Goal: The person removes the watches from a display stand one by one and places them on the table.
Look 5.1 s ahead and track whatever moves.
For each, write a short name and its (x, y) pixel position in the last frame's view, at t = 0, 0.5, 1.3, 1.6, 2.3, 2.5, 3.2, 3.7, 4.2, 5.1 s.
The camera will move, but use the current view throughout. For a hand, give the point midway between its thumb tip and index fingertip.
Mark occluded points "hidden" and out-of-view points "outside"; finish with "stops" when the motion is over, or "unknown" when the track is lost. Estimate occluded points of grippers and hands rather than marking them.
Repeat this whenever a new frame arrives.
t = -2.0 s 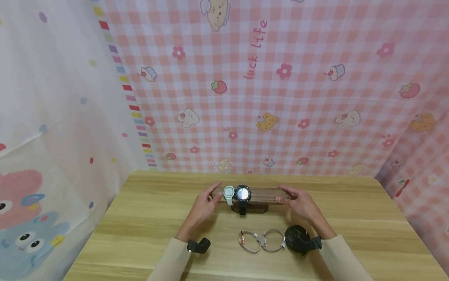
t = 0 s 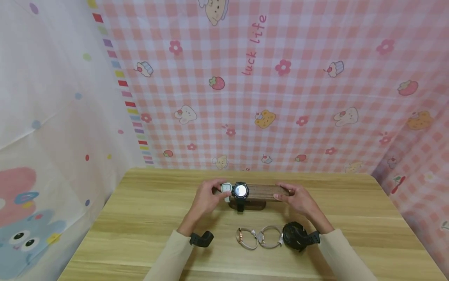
mint green square-faced watch: (227, 189) (223, 189) (221, 189) (219, 189) (215, 189) (215, 189) (211, 190) (210, 198) (215, 206) (221, 222)
left hand: (228, 186) (225, 186) (223, 186) (220, 186) (217, 187) (216, 187) (212, 189) (212, 196) (217, 205) (224, 219)

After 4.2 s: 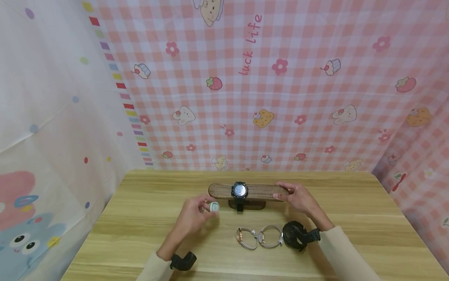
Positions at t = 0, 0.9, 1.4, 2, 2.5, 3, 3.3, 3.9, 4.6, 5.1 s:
mint green square-faced watch: (214, 207) (221, 222) (223, 226) (225, 228) (226, 229) (226, 229) (225, 228) (219, 231) stops
left hand: (216, 206) (223, 219) (226, 223) (228, 226) (229, 227) (229, 227) (229, 226) (227, 210) (233, 192) (237, 189)

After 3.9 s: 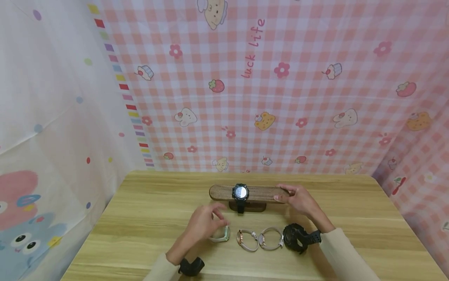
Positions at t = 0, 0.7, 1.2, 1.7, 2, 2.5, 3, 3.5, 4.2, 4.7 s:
black round-faced sports watch: (241, 193) (241, 193) (241, 193) (240, 193) (240, 193) (237, 192) (235, 193) (232, 192) (226, 192) (221, 191)
left hand: (227, 212) (234, 193) (238, 190) (240, 190) (241, 191) (238, 190) (236, 190) (233, 190) (227, 189) (222, 189)

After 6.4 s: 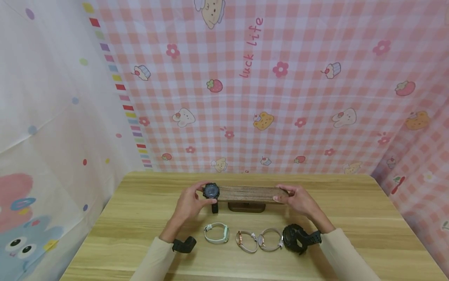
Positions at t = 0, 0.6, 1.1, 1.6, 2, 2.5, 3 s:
black round-faced sports watch: (211, 192) (210, 192) (209, 193) (202, 194) (195, 197) (188, 206) (188, 220)
left hand: (213, 189) (212, 190) (211, 190) (205, 191) (198, 193) (192, 202) (193, 216)

